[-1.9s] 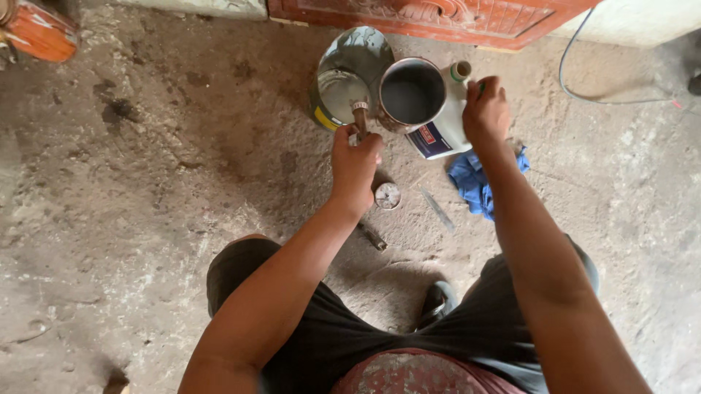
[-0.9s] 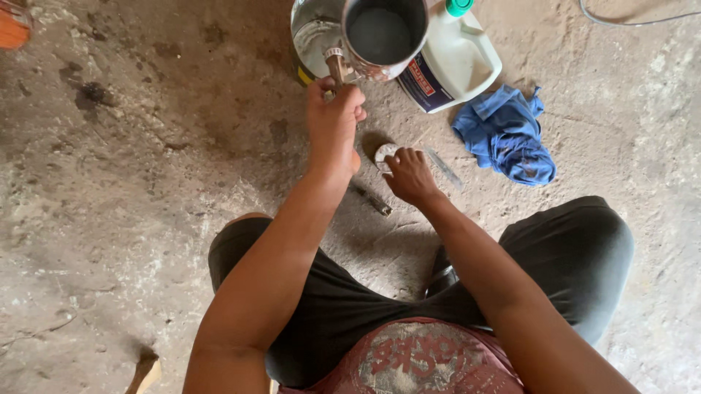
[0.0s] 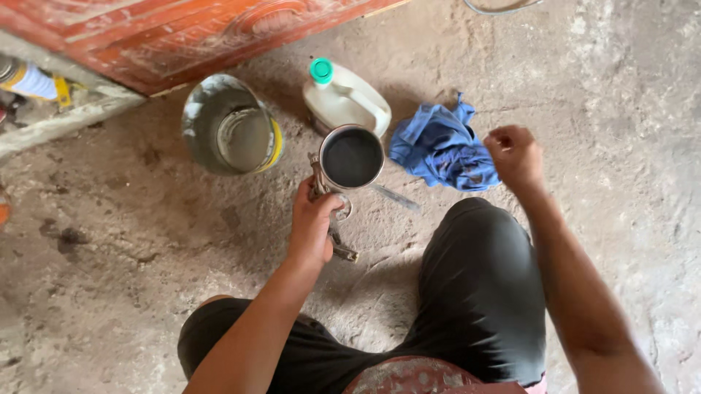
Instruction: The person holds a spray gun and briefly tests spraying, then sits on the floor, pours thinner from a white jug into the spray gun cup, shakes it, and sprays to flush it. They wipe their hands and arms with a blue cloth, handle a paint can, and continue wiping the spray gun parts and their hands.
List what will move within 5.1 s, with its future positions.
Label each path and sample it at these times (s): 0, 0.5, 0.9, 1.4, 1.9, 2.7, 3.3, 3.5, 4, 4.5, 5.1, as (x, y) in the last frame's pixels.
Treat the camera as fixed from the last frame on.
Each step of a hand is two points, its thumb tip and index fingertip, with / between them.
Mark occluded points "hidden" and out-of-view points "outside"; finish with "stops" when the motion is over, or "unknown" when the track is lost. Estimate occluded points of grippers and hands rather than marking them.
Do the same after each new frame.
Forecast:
metal spray gun with paint cup: (343, 170) (324, 167) (323, 206) (572, 214) outside outside outside outside hidden hidden hidden
left hand: (336, 197)/(328, 175) (328, 190)/(319, 169) (335, 220)/(319, 193) (590, 237)/(561, 187) outside outside outside outside unknown
right hand: (484, 139)/(489, 134) (471, 158)/(477, 158) (495, 197)/(500, 193) (686, 352)/(688, 351) outside outside outside outside unknown

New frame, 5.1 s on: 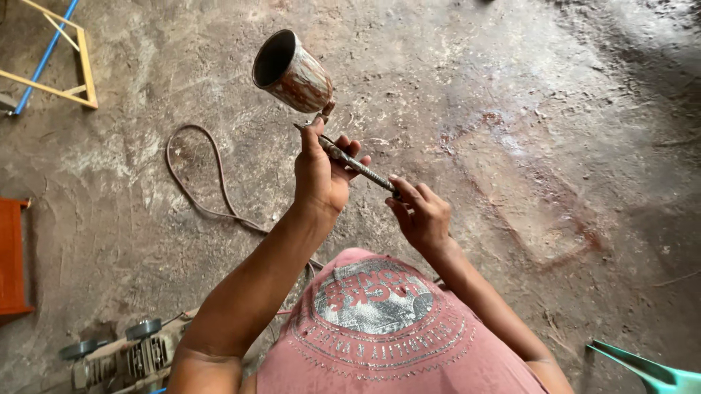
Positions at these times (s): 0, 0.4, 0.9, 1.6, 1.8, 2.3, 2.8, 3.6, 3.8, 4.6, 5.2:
metal spray gun with paint cup: (314, 107) (336, 109) (349, 115) (341, 128) (309, 141) (260, 158) (317, 160) (379, 174) (392, 187) (407, 208) (412, 220)
long reddish air hose: (232, 214) (243, 217) (266, 196) (189, 241) (102, 277) (40, 234) (81, 206) (82, 178) (97, 178) (125, 180) (135, 181)
small metal spray nozzle cap: (282, 158) (322, 129) (335, 133) (318, 149) (288, 163) (248, 173) (302, 171) (353, 179) (366, 189) (379, 204) (382, 213)
left hand: (318, 122)/(329, 128) (349, 128)/(354, 136) (355, 135)/(359, 143) (350, 167)/(352, 177) (296, 214)/(294, 206) (243, 324)/(234, 317) (234, 322)/(224, 314) (316, 248)/(315, 232) (334, 237)/(333, 209) (343, 247)/(346, 227) (353, 265)/(358, 253)
right hand: (389, 199)/(395, 177) (395, 198)/(411, 174) (399, 201)/(404, 188) (379, 155)/(360, 164) (319, 185)/(316, 177) (265, 183)/(274, 182) (315, 184)/(321, 186) (362, 209)/(369, 217) (370, 225)/(377, 227) (378, 246)/(386, 241) (380, 252)/(386, 251)

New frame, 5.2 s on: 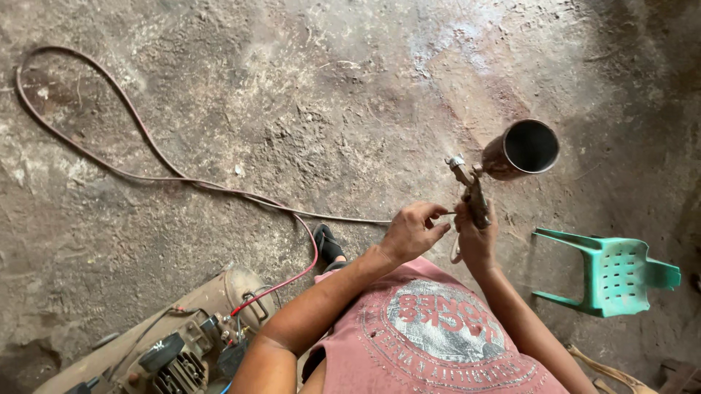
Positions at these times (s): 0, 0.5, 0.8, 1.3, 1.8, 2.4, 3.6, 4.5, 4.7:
metal spray gun with paint cup: (497, 167) (469, 150) (393, 142) (352, 150) (370, 137) (339, 122) (313, 170) (351, 319) (374, 333)
long reddish air hose: (235, 193) (245, 222) (241, 237) (227, 234) (198, 204) (235, 224) (268, 117) (316, 227) (303, 236)
small metal spray nozzle cap: (455, 162) (436, 144) (364, 143) (329, 159) (340, 150) (309, 144) hidden hidden hidden
left hand: (447, 226)/(444, 211) (390, 208)/(381, 197) (282, 245)/(271, 244) (243, 299)/(244, 302) (236, 281)/(220, 281) (354, 138)/(334, 138) (340, 163)/(340, 164) (379, 299)/(373, 293) (396, 321)/(385, 318)
right hand: (460, 205)/(465, 203) (447, 184)/(447, 175) (384, 170)/(384, 164) (351, 187)/(355, 172) (367, 181)/(364, 172) (357, 155)/(351, 138) (399, 145)/(392, 136) (387, 199)/(380, 196) (373, 171)/(366, 162)

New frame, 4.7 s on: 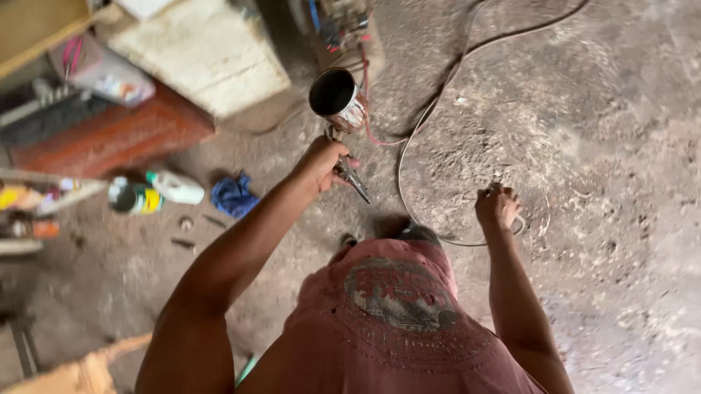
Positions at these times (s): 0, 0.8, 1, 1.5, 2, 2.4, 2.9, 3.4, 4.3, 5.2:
metal spray gun with paint cup: (343, 124) (297, 198) (283, 218) (277, 245) (287, 250) (275, 255) (275, 249) (274, 246) (246, 255) (119, 319)
long reddish air hose: (438, 96) (430, 112) stops
small metal spray nozzle cap: hidden hidden hidden hidden hidden hidden hidden hidden (218, 208) (259, 185)
left hand: (346, 148)/(348, 142) (293, 212)/(288, 204) (282, 232)/(278, 226) (269, 249)/(266, 248) (282, 254)/(274, 246) (271, 261)/(264, 255) (273, 252)/(264, 250) (272, 251)/(263, 246) (241, 261)/(235, 259) (115, 341)/(116, 336)
right hand: (475, 184)/(485, 180) (302, 166)/(306, 168) (264, 194)/(289, 199) (245, 231)/(271, 235) (264, 227)/(282, 234) (258, 225)/(285, 230) (260, 229)/(275, 232) (265, 229)/(273, 230) (225, 222)/(212, 213) (247, 172)/(243, 176)

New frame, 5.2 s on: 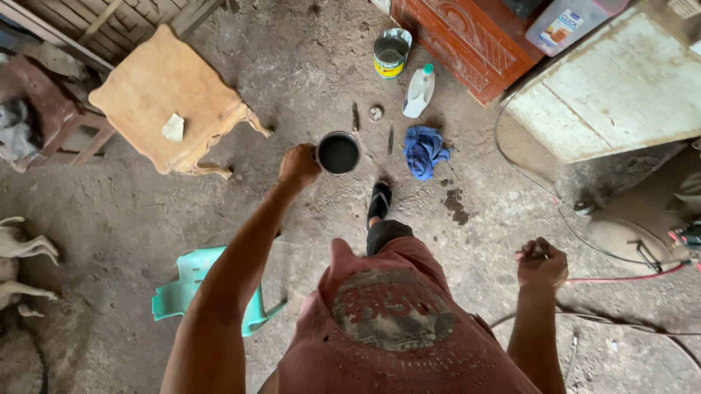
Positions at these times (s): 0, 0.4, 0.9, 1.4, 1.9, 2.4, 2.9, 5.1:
metal spray gun with paint cup: (334, 154) (298, 86) (309, 5) (343, 0) (358, 10) outside (360, 18) (364, 9)
green and yellow lacquer can: (391, 53) (391, 53) (391, 53) (391, 53) (391, 53) (391, 53) (391, 53) (359, 42)
small metal spray nozzle cap: (537, 254) (465, 137) (429, 96) (402, 65) (381, 40) outside hidden hidden
left hand: (313, 162)/(316, 157) (289, 97)/(287, 99) (303, 36)/(300, 36) (341, 24)/(338, 25) (357, 30)/(355, 33) (337, 25)/(334, 25) (359, 40)/(356, 41) (320, 25)/outside
right hand: (547, 237)/(540, 233) (464, 123)/(461, 122) (395, 64)/(394, 69) (376, 58)/(376, 62) (375, 45)/(377, 37) outside (359, 43)/(370, 34) (352, 44)/(351, 42)

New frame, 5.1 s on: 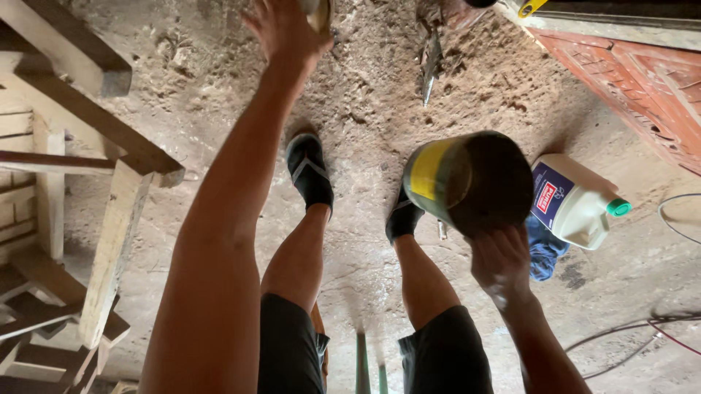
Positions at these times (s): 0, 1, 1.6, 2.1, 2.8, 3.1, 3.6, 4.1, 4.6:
green and yellow lacquer can: (469, 182) (399, 162) (385, 164) (373, 158) (345, 153) (350, 152) (357, 139) (472, 142) (496, 152)
small orange tin can with brush: (314, 13) (294, 67) (283, 71) (276, 70) (234, 74) (240, 68) (258, 66) (314, 81) (338, 96)
left hand: (329, 50)/outside (312, 98)/(304, 40) (327, 104)/(322, 46) (317, 103)/(308, 43) (320, 81)/(306, 69) (327, 80)/(318, 60) (331, 85)/(320, 50) (329, 85)/(308, 37) (296, 91)/(287, 31)
right hand: (473, 235)/(473, 234) (425, 221)/(419, 208) (414, 217)/(405, 207) (380, 199)/(391, 191) (312, 145)/(342, 142) (305, 126)/(337, 126) (334, 141)/(357, 138) (464, 191)/(472, 187) (475, 211)/(488, 201)

